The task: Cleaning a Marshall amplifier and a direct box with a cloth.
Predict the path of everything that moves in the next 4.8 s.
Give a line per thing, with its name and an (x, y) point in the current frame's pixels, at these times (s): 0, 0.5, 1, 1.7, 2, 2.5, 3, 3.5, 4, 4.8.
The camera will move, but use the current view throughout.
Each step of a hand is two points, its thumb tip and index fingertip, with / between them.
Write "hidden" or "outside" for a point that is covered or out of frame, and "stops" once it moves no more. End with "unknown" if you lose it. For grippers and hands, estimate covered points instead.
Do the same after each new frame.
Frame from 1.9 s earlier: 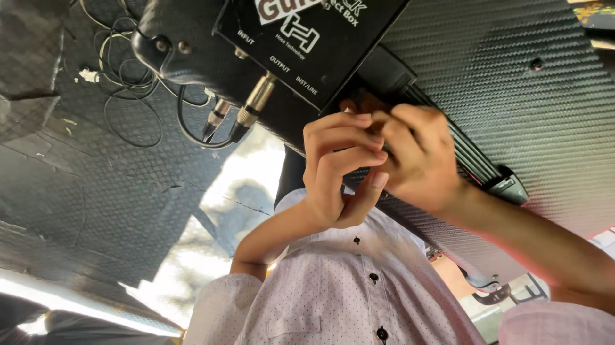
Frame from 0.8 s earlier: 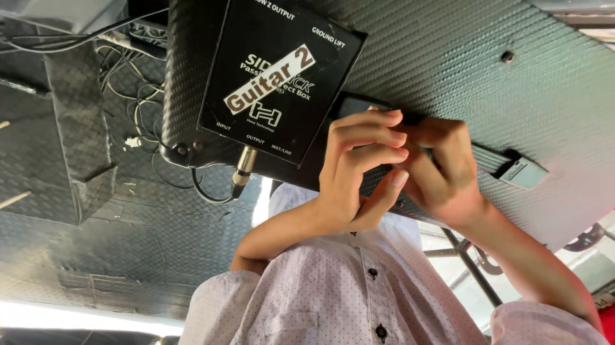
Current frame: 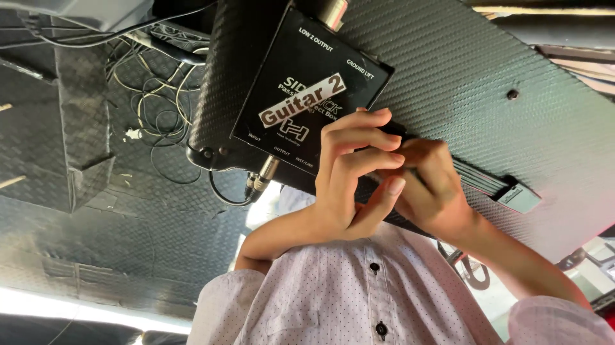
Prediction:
grey-blue cloth: (415, 150) (445, 157) (479, 150) (496, 146) (493, 139) (484, 164) (428, 150) (399, 148) (440, 154) (436, 156)
left hand: (402, 173)/(392, 155) (421, 155)/(423, 136) (430, 185)/(443, 137) (460, 186)/(458, 113) (470, 202)/(467, 127) (466, 191)/(466, 130) (418, 166)/(415, 134) (386, 161)/(387, 139) (406, 154)/(436, 132) (412, 120)/(448, 137)
right hand: (381, 170)/(385, 163) (430, 159)/(441, 147) (429, 172)/(409, 158) (452, 177)/(440, 158) (428, 171)/(427, 153) (415, 187)/(407, 170) (401, 148)/(401, 131) (371, 139)/(378, 119) (420, 141)/(447, 131) (402, 140)/(445, 125)

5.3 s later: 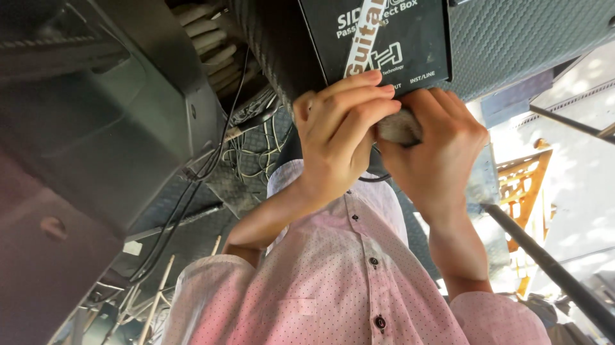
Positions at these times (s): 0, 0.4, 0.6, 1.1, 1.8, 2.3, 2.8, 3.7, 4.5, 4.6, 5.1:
grey-blue cloth: (399, 127) (404, 146) (432, 159) (440, 161) (437, 119) (432, 122) (429, 116) (388, 95) (374, 84) (378, 88) (373, 94)
short black patch cable with silver jack plugs: (375, 178) (373, 185) (382, 188) (409, 136) (386, 99) (381, 115) (369, 83) (347, 85) (334, 88) (335, 91) (339, 88)
left hand: (377, 107)/(393, 104) (378, 110)/(388, 109) (374, 110)/(384, 109) (384, 153)/(395, 121) (373, 114)/(377, 93) (387, 125)/(385, 94) (384, 117)/(386, 85) (352, 97)/(340, 77) (349, 98)/(336, 74) (352, 101)/(338, 72) (352, 103)/(340, 78)
right hand: (393, 112)/(409, 120) (384, 138)/(397, 124) (398, 143)/(414, 140) (392, 144)/(423, 128) (379, 117)/(407, 73) (387, 112)/(401, 101) (387, 109)/(406, 92) (357, 87)/(365, 55) (349, 68)/(357, 65) (352, 72)/(360, 69) (350, 79)/(360, 75)

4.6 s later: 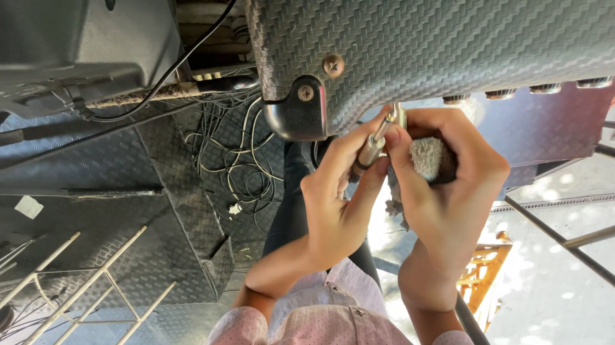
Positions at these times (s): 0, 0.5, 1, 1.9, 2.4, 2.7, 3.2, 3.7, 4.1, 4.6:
grey-blue cloth: (428, 159) (418, 164) (427, 192) (373, 253) outside outside outside outside outside outside
short black patch cable with silver jack plugs: (371, 149) (378, 147) (389, 160) (326, 254) (287, 323) (289, 342) outside outside outside outside
left hand: (383, 162)/(376, 120) (382, 163)/(376, 127) (381, 177)/(381, 142) (330, 289)/(312, 276) outside outside outside outside outside outside
right hand: (397, 127)/(409, 125) (391, 134)/(407, 133) (386, 166)/(415, 158) (362, 270)/(351, 252) outside outside outside outside outside outside

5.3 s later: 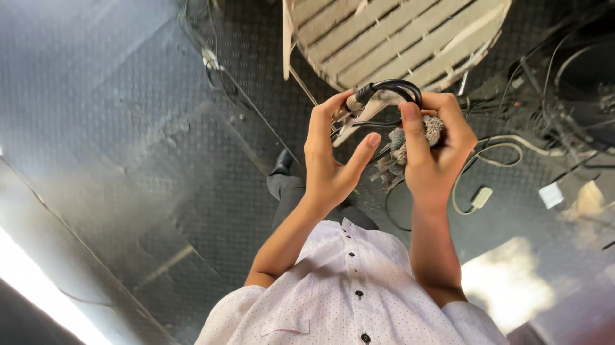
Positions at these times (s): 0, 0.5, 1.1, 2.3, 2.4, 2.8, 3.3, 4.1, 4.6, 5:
grey-blue cloth: (418, 136) (413, 101) (433, 117) (430, 165) (439, 162) (465, 151) (501, 144) outside outside hidden
short black patch cable with silver jack plugs: (389, 101) (400, 65) (427, 87) outside outside hidden hidden hidden hidden hidden
left hand: (376, 133)/(348, 93) (386, 100)/(368, 44) (400, 112)/(416, 58) (410, 152)/(431, 141) (424, 146)/(441, 141) (449, 134)/(463, 131) (481, 123)/(495, 121) outside outside outside
right hand: (407, 104)/(409, 105) (406, 75)/(412, 74) (426, 92)/(451, 85) (461, 149)/(461, 149) (459, 147)/(477, 148) (446, 125)/(521, 141) (492, 112)/(554, 142) outside outside unknown

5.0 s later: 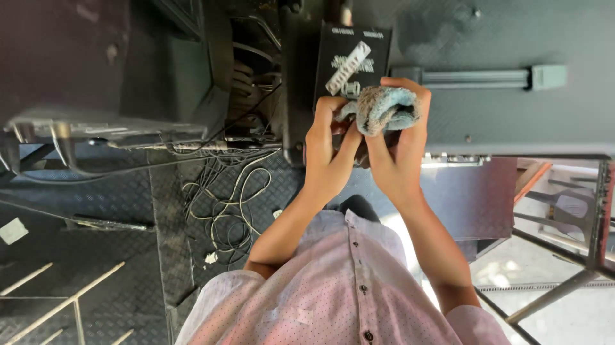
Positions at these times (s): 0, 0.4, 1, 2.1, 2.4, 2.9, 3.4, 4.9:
grey-blue cloth: (384, 110) (401, 102) (414, 110) (482, 114) (477, 108) (460, 89) (473, 88) (512, 106)
black direct box labelled Guitar 2: (352, 65) (352, 65) (399, 168) (426, 144) (419, 148) (416, 154) (413, 162) outside
black XLR cable with silver connector: (346, 13) (346, 13) (386, 116) (440, 106) (440, 100) (432, 84) hidden hidden
left hand: (359, 122)/(348, 107) (373, 116)/(363, 104) (418, 153)/(366, 108) (448, 166)/(399, 136) (437, 141)/(385, 107) (437, 140)/(388, 101) (437, 140)/(396, 97) (474, 113)/(477, 96)
right hand: (368, 115)/(388, 88) (386, 111)/(406, 86) (412, 116)/(387, 91) (463, 102)/(443, 91) (455, 107)/(440, 86) (445, 102)/(433, 73) (453, 100)/(450, 62) (485, 96)/(513, 74)

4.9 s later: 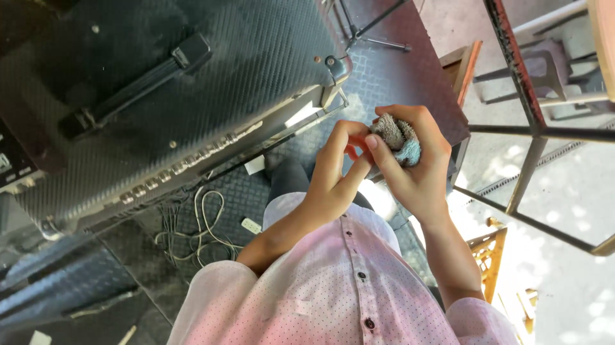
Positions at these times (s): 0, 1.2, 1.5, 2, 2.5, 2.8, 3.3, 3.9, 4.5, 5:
grey-blue cloth: (396, 139) (292, 190) (278, 221) (288, 216) (363, 179) (384, 184) (447, 146) (485, 98) (493, 54) (488, 62)
left hand: (373, 151)/(369, 135) (290, 209)/(274, 202) (281, 234)/(267, 228) (288, 218)/(278, 224) (345, 188)/(333, 187) (366, 185)/(354, 181) (402, 143)/(397, 140) (442, 118)/(438, 113) (497, 63)/(486, 67) (455, 62)/(432, 69)
right hand: (372, 137)/(384, 114) (278, 207)/(266, 191) (265, 239)/(250, 223) (280, 235)/(266, 213) (342, 172)/(348, 167) (367, 169)/(366, 165) (416, 121)/(417, 112) (448, 94)/(457, 96) (473, 47)/(475, 37) (457, 49)/(461, 36)

